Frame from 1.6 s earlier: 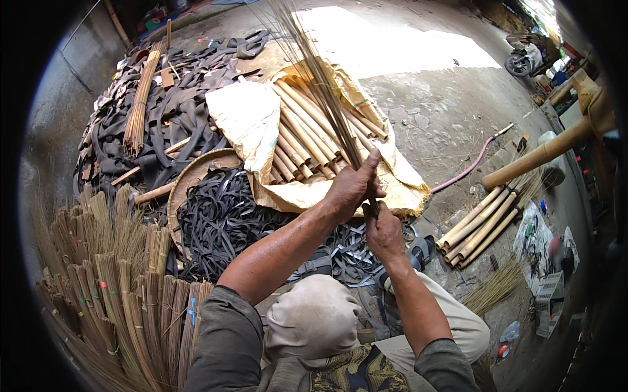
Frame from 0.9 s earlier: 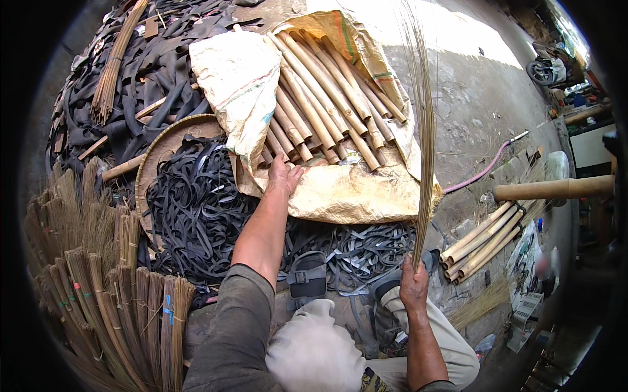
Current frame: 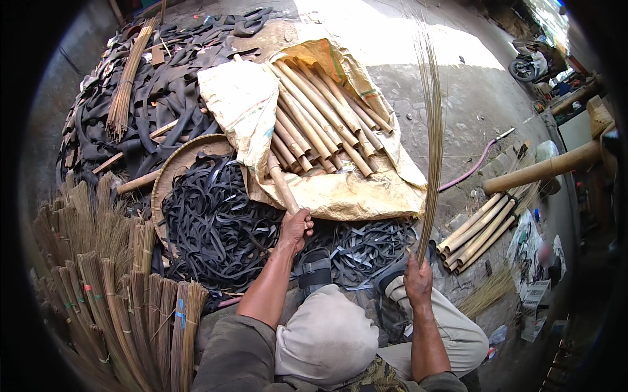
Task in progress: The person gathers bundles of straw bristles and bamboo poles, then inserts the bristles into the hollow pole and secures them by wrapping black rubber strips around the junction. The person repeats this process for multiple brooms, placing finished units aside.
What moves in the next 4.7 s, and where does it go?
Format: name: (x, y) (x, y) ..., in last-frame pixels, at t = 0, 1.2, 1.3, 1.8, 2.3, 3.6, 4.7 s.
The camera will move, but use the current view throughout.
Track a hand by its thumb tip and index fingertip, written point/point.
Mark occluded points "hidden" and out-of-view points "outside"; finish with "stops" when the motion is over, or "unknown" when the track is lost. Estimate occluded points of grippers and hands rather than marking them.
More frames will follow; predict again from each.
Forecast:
bundle of straw bristles: (434, 157) (478, 176) (447, 171) (349, 141) (208, 211) (247, 282) (314, 289)
bamboo pole: (283, 186) (351, 234) (350, 226) (352, 230) (360, 224) (397, 240) (395, 244)
left hand: (309, 208)/(305, 211) (286, 249)/(285, 242) (275, 230)/(281, 227) (269, 215)/(275, 210) (300, 208)/(305, 201) (334, 276)/(321, 262) (348, 283)/(343, 284)
right hand: (413, 255)/(408, 265) (440, 246)/(434, 250) (424, 241)/(419, 246) (374, 228)/(378, 227) (309, 225)/(308, 207) (332, 261)/(332, 260) (354, 268)/(345, 270)

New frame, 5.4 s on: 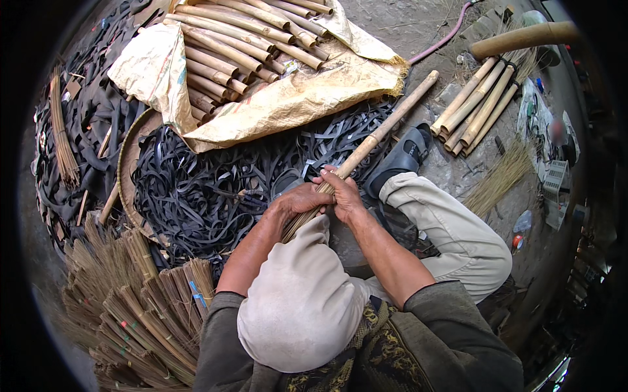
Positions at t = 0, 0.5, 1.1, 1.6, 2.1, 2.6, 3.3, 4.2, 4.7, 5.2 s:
bundle of straw bristles: (294, 225) (301, 225) (326, 188) (325, 188) (327, 189) (325, 189) (222, 303) (240, 281) (248, 282) (237, 282)
left hand: (337, 201)/(330, 207) (334, 199)/(324, 196) (332, 201)/(326, 195) (331, 200)/(325, 194) (334, 205)/(326, 198) (331, 204)/(325, 201) (332, 202)/(323, 200) (327, 201)/(324, 195) (344, 195)/(340, 184) (330, 198)/(326, 189)
right hand: (326, 171)/(326, 171) (325, 169)/(326, 170) (337, 181)/(340, 180) (337, 177)/(340, 168) (358, 174)/(337, 176) (346, 171)/(321, 175) (342, 191)/(347, 158) (318, 180)/(307, 168) (241, 190)/(235, 186) (239, 160)/(232, 155)

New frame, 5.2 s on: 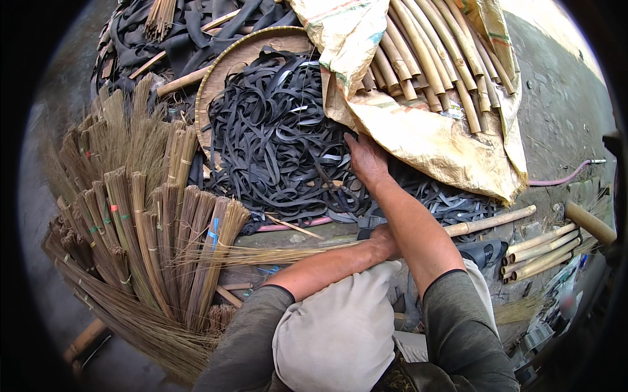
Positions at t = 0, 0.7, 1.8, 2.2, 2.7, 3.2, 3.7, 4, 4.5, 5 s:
bundle of straw bristles: (270, 256) (271, 255) (269, 254) (260, 255) (262, 254) (262, 251) (283, 243) (285, 245) (291, 243) (291, 243)
bamboo pole: (466, 227) (451, 231) (470, 226) (463, 228) (473, 226) stops
black rubber strip: hidden hidden hidden (326, 156) (393, 154) (452, 274) (416, 266) (419, 266) (419, 251) (410, 260)
cream woven sack: (417, 88) (417, 63) (419, 69) stops
left hand: (409, 249)/(408, 235) (398, 250)/(396, 241) (396, 247)/(396, 238) (407, 254)/(408, 235) (396, 247)/(396, 240) (395, 243)/(395, 232) (393, 240)/(391, 229) (393, 241)/(391, 230) (395, 236)/(392, 228) (393, 232)/(393, 217)
right hand: (356, 151)/(352, 141) (413, 126)/(418, 120) (395, 174)/(398, 164) (331, 168)/(330, 163) (418, 162)/(415, 162) (473, 285)/(471, 286) (416, 204)/(425, 202) (421, 210)/(418, 212) (422, 259)/(412, 258) (422, 251)/(412, 257)

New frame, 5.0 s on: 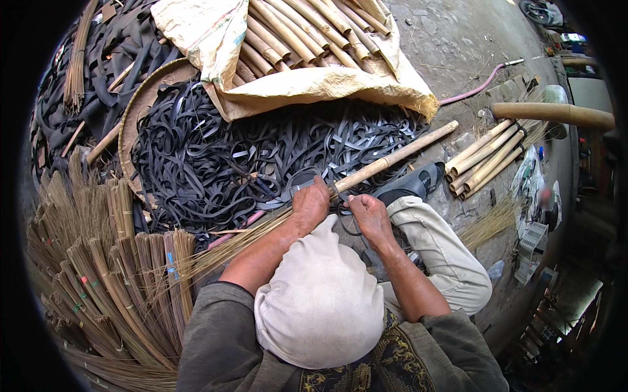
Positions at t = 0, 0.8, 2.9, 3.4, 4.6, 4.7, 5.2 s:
bundle of straw bristles: (235, 245) (239, 242) (203, 267) (201, 267) (305, 223) (302, 224) (297, 227)
bamboo pole: (391, 159) (390, 159) (401, 161) (400, 162) (403, 169) stops
black rubber strip: (344, 212) (347, 212) (379, 229) (348, 198) (351, 218) (349, 219) (346, 211)
left hand: (321, 197)/(316, 184) (327, 201)/(324, 189) (343, 205)/(334, 194) (336, 203)/(331, 193) (348, 196)/(343, 214) (348, 191)/(344, 214) (340, 217)/(330, 212)
right hand: (350, 198)/(346, 208) (346, 197)/(343, 207) (423, 240)/(425, 232) (351, 198)/(356, 199) (353, 205)/(350, 211) (353, 202)/(348, 209) (351, 199)/(349, 208)

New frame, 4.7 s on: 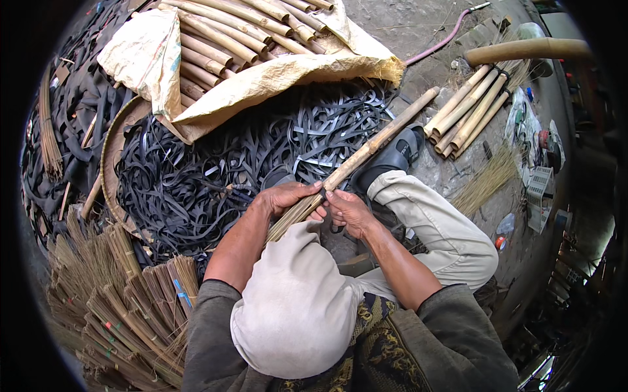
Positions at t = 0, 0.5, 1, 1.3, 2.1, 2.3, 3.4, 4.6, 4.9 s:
bundle of straw bristles: (283, 225) (282, 228) (208, 271) (204, 280) (277, 234) (203, 263) (207, 279) (279, 235) (283, 235)
bamboo pole: (375, 143) (375, 143) (372, 135) (369, 118) (408, 137) (387, 138) (374, 140) (404, 116) (424, 136)
black rubber strip: (330, 210) (326, 202) (320, 193) (325, 208) (320, 188) (333, 197) (331, 202) (333, 200) (327, 200)
left hand: (321, 182)/(325, 205) (322, 208)/(312, 205) (316, 197)/(304, 195) (310, 186)/(302, 186) (338, 213)/(319, 218) (331, 200)/(310, 200) (323, 193)/(311, 193) (323, 203)/(317, 195) (343, 224)/(329, 228)
right hand: (329, 192)/(326, 199) (326, 188)/(327, 199) (324, 195)/(321, 207) (342, 229)/(340, 243) (324, 174)/(320, 163) (335, 182)/(343, 189) (340, 188)/(333, 200) (349, 213)/(351, 217) (324, 177)/(324, 173)

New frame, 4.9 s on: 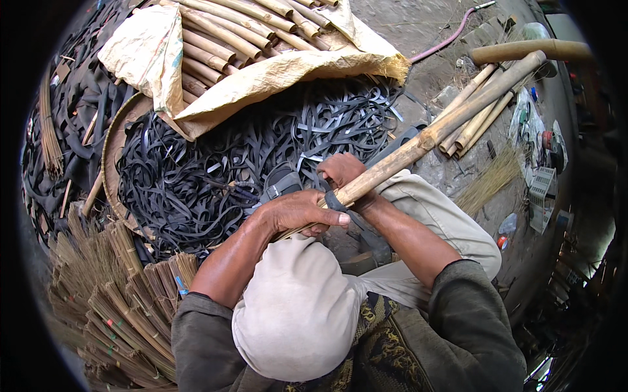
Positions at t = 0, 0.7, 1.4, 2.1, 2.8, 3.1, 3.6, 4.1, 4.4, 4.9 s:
bundle of straw bristles: (286, 234) (220, 264) (223, 262) (282, 235) (220, 264) (228, 257) (207, 280) (288, 237) (255, 249) (219, 261)
bamboo pole: (430, 136) (392, 132) (380, 122) (424, 117) (390, 128) (384, 127) (376, 101) (434, 137) (390, 105) (384, 131)
black rubber strip: (332, 199) (329, 196) (320, 201) (327, 192) (330, 197) (309, 192) (325, 197) (328, 199) (324, 184) (306, 177)
left hand: (347, 223)/(333, 227) (323, 193)/(316, 186) (312, 185)/(304, 182) (347, 217)/(330, 219) (314, 193)/(307, 191) (317, 192)/(305, 183) (308, 175)/(299, 170) (343, 233)/(334, 231) (329, 192)/(315, 186) (314, 194)/(303, 185)
right hand: (328, 175)/(328, 171) (303, 162)/(311, 176) (341, 230)/(344, 233) (320, 161)/(313, 151) (296, 168)/(305, 175) (325, 176)/(320, 194) (357, 238)/(359, 245) (326, 172)/(325, 168) (337, 179)/(338, 173) (310, 164)/(310, 179)

